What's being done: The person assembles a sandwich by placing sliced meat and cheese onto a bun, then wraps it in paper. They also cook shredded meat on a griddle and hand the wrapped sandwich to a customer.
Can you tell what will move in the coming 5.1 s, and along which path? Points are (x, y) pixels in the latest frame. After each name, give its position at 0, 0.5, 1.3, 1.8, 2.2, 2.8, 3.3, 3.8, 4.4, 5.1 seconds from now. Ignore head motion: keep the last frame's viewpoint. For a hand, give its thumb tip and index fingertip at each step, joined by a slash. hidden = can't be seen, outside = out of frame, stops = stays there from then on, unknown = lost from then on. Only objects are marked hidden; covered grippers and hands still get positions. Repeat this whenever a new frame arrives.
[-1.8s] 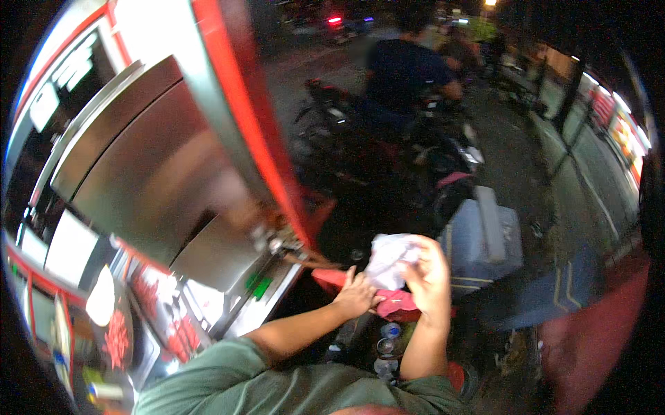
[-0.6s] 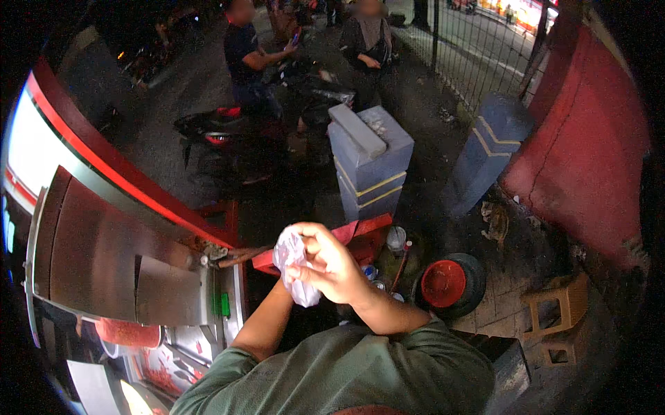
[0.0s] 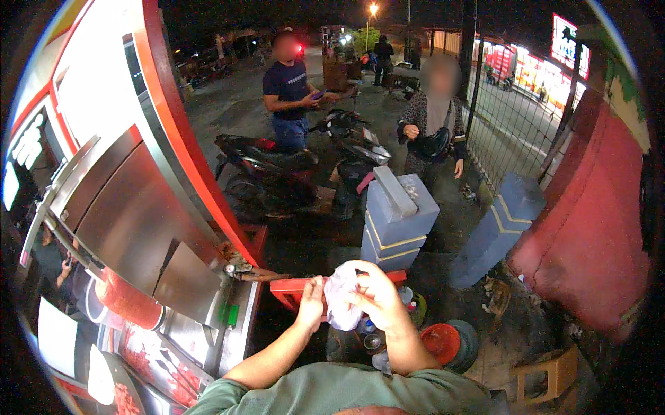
plastic bag with wrapped sandwich: (343, 297) (368, 232) (393, 156) hidden hidden hidden hidden hidden hidden hidden
metal tongs: (166, 370) hidden hidden hidden hidden (166, 362) (120, 401) (71, 358) hidden (97, 399)
folded tortilla: (100, 376) (100, 376) (100, 376) (100, 376) (100, 376) (100, 376) (100, 376) (86, 370) (100, 394) (102, 385)
pile of sliced meat strips: (126, 400) (126, 400) (126, 400) (126, 400) (126, 400) (126, 400) (126, 400) (126, 400) (126, 400) outside
left hand: (321, 282)/(326, 278) (348, 254)/(367, 251) (364, 170)/(384, 172) (396, 335)/(398, 331) (362, 414)/(361, 405) outside outside outside outside outside
right hand: (345, 297)/(347, 266) (373, 183)/(365, 168) (386, 109)/(387, 99) (326, 102)/(328, 83) (185, 360)/(179, 356) (192, 353)/(188, 344) (129, 379)/(126, 369) (77, 339)/(79, 333) (103, 398)/(111, 395) (111, 379)/(107, 370)

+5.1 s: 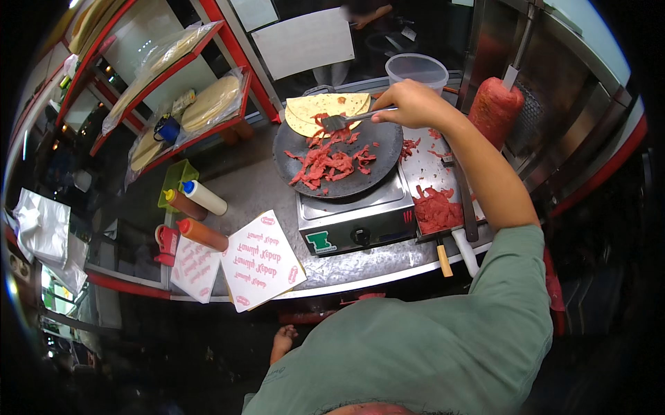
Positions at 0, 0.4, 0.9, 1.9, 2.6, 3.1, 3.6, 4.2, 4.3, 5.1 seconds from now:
metal tongs: (355, 118) (367, 157) (365, 161) (312, 164) (363, 182) (373, 150) (373, 150) (349, 133) (355, 144) (374, 160)
blue mug: (167, 130) (167, 130) (167, 130) (266, 129) (243, 118) (177, 122) (170, 126) stops
left hand: (289, 329)/(291, 327) (281, 307)/(292, 305) (162, 139)/(158, 135) (259, 133)/(247, 137) (233, 110)/(236, 121) (165, 121)/(171, 126) (166, 126)/(159, 127) (272, 309)/(281, 301) (284, 317)/(295, 310) (270, 314)/(277, 313)
right hand: (377, 124)/(379, 114) (390, 165)/(394, 148) (379, 176)/(394, 161) (340, 196)/(340, 166) (373, 210)/(383, 188) (379, 161)/(388, 155) (384, 163)/(393, 150) (366, 156)/(371, 143) (374, 154)/(377, 143) (390, 184)/(398, 166)

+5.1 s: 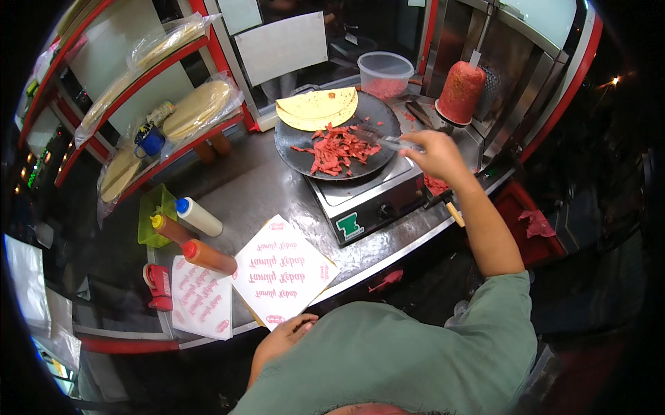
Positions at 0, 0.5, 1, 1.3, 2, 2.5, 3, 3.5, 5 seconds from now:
metal tongs: (382, 139) (377, 144) (361, 137) (389, 102) (440, 165) stops
green banknote: hidden hidden hidden hidden (610, 239) (607, 250) (588, 235) (333, 314) (374, 297)
wooden cash drawer: (384, 282) (384, 282) (384, 282) (384, 282) (384, 282) (384, 282) (384, 282) (375, 284) (392, 306)
left hand: (314, 323)/(316, 321) (316, 319)/(322, 313) (305, 320)/(319, 323) (296, 313)/(310, 315) (359, 287)/(368, 288) (493, 285)/(492, 281) (506, 264)/(508, 260) (328, 305)/(336, 301) (362, 297)/(362, 290)
right hand: (402, 156)/(402, 142) (386, 156)/(391, 145) (375, 145)/(378, 133) (396, 126)/(402, 118) (540, 186)/(535, 184) (598, 251)/(594, 250) (578, 253)/(575, 245) (395, 263)/(387, 271) (385, 310)/(383, 306)

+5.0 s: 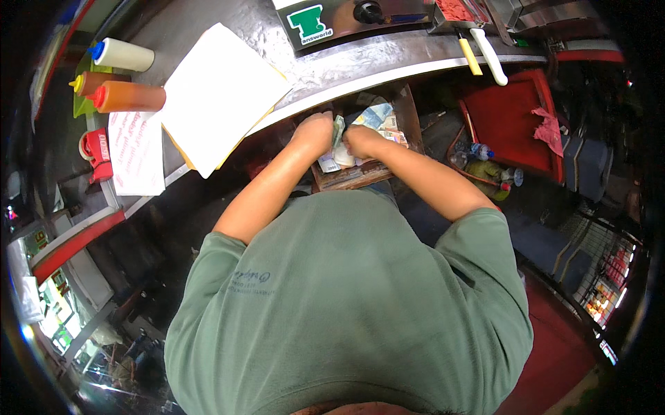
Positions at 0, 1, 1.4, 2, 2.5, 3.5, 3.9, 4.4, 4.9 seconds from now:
beige banknotes: hidden (344, 147) (340, 133) (315, 141) (353, 139) (454, 142) (513, 135) (616, 208) (606, 183)
left hand: (325, 130)/(327, 121) (335, 144)/(335, 138) (328, 134)/(334, 124) (305, 157)/(313, 134) (348, 146)/(345, 129) (462, 122)/(473, 110) (511, 140)/(526, 118) (507, 192)/(525, 173) (454, 148)/(441, 141)
right hand: (354, 152)/(352, 145) (392, 131)/(386, 122) (376, 109)/(380, 106) (384, 130)/(384, 126) (365, 148)/(370, 122) (456, 131)/(457, 119) (515, 137)/(514, 125) (614, 205)/(614, 210) (607, 189)/(607, 188)

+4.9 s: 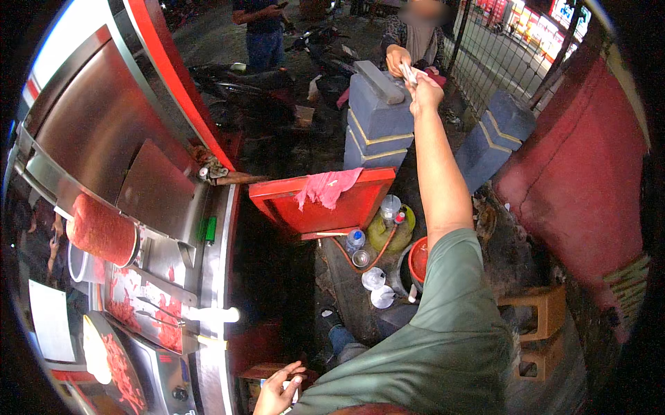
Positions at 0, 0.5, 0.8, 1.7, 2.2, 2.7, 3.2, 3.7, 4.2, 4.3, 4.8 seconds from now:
metal tongs: (159, 312) (159, 312) (159, 312) (159, 312) (154, 301) (80, 322) (84, 375) (114, 372) (111, 361) (98, 357) (114, 342)
folded tortilla: (97, 353) (97, 353) (97, 353) (97, 353) (97, 353) (94, 354) (95, 368) stops
left hand: (293, 378)/(296, 362) (312, 411)/(304, 397) outside outside outside outside/(309, 414) outside outside outside outside outside
right hand: (418, 72)/(416, 71) (346, 230)/(344, 234) (333, 379)/(329, 379) (281, 386)/(290, 379) (171, 295)/(161, 282) (81, 312)/(84, 303) (77, 365)/(74, 356) (104, 357)/(109, 351) (102, 342)/(107, 335) (95, 338)/(93, 331) (120, 335)/(110, 324)

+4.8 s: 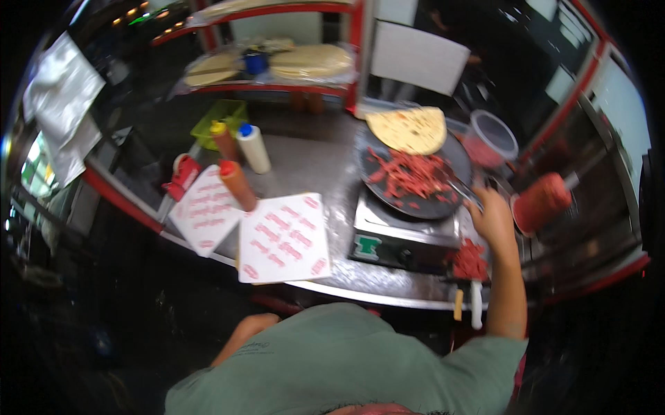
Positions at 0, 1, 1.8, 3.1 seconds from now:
metal tongs: (461, 190) (452, 172) (434, 140) (456, 91)
folded tortilla: (408, 129) (408, 129) (408, 129) (427, 97)
crumpled clear plastic bag: hidden hidden (234, 245) (200, 261)
left hand: (284, 327)/(285, 327) (228, 56)/(227, 54) (212, 263)/(212, 257) (167, 261)/(176, 261)
right hand: (471, 204)/(477, 191) (453, 195)/(464, 187) (446, 153)/(449, 145) (468, 107)/(474, 105)

